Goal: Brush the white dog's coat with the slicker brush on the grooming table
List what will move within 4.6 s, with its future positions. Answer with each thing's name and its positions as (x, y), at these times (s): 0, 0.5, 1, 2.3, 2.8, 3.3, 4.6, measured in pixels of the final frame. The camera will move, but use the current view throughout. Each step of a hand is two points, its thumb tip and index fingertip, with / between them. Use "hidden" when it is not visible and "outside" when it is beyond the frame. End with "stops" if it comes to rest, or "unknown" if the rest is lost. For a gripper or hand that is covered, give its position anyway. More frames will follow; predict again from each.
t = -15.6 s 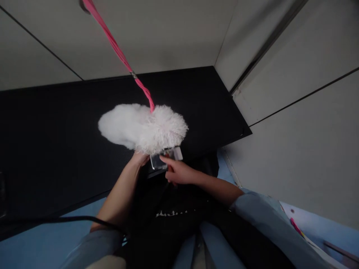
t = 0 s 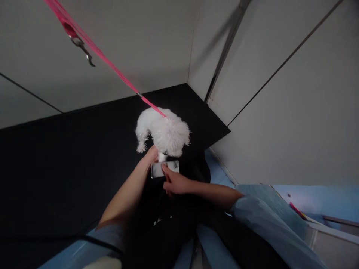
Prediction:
slicker brush with wooden handle: (165, 170) (163, 168) (164, 182) (166, 175) (164, 178) (172, 187) (181, 157)
small white dog: hidden (162, 131) (165, 137) hidden hidden hidden (155, 145)
right hand: (165, 185)/(157, 168) (162, 191)/(156, 172) (159, 190)/(156, 172) (164, 198)/(154, 184) (165, 200)/(153, 186) (175, 212)/(165, 191) (171, 165)/(174, 167)

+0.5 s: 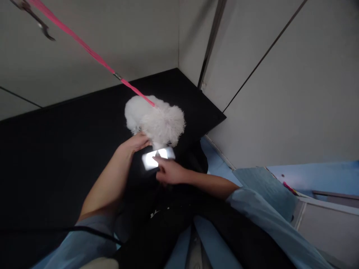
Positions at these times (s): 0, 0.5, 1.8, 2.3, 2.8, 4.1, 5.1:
slicker brush with wooden handle: (159, 158) (162, 171) (163, 165) (161, 168) (169, 175) (176, 146) (174, 153)
small white dog: (154, 121) (157, 127) hidden hidden hidden (149, 136) (150, 136)
right hand: (160, 179)/(153, 163) (156, 179)/(152, 163) (163, 186)/(151, 174) (163, 187)/(151, 176) (173, 198)/(163, 180) (166, 155)/(170, 157) (169, 154)/(172, 154)

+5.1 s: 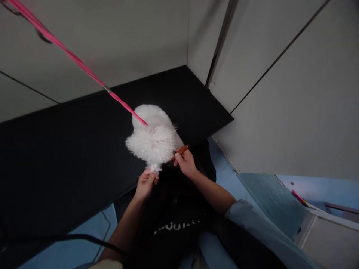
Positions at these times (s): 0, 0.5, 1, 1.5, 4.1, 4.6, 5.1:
slicker brush with wooden handle: (176, 155) (179, 152) (179, 153) (179, 154) (163, 147) (158, 154) (154, 145)
small white dog: (153, 135) (155, 134) (154, 134) (154, 135) (145, 133) (142, 137) (138, 142)
left hand: (159, 171)/(155, 176) (161, 171)/(160, 169) (162, 173)/(162, 172) (162, 172)/(162, 173) (142, 144)/(140, 145) unknown
right hand: (170, 155)/(174, 155) (173, 155)/(176, 154) (176, 154)/(178, 153) (175, 155)/(177, 154) (163, 127)/(166, 126) (157, 133)/(160, 131) (155, 129)/(158, 128)

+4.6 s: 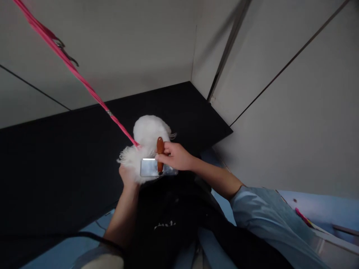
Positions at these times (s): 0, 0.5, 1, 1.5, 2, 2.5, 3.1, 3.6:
slicker brush with wooden handle: (160, 164) (157, 154) (158, 156) (149, 159) (161, 151) (159, 156) (142, 178) (137, 175)
small white dog: (145, 146) (142, 151) (143, 143) (141, 147) (136, 148) (137, 146) (126, 158) (125, 158)
right hand: (160, 143)/(163, 142) (159, 139)/(161, 139) (165, 141)/(167, 142) (152, 148)/(154, 147) (165, 140)/(166, 143) (161, 149)/(161, 148) (147, 164)/(147, 161) (143, 166)/(143, 164)

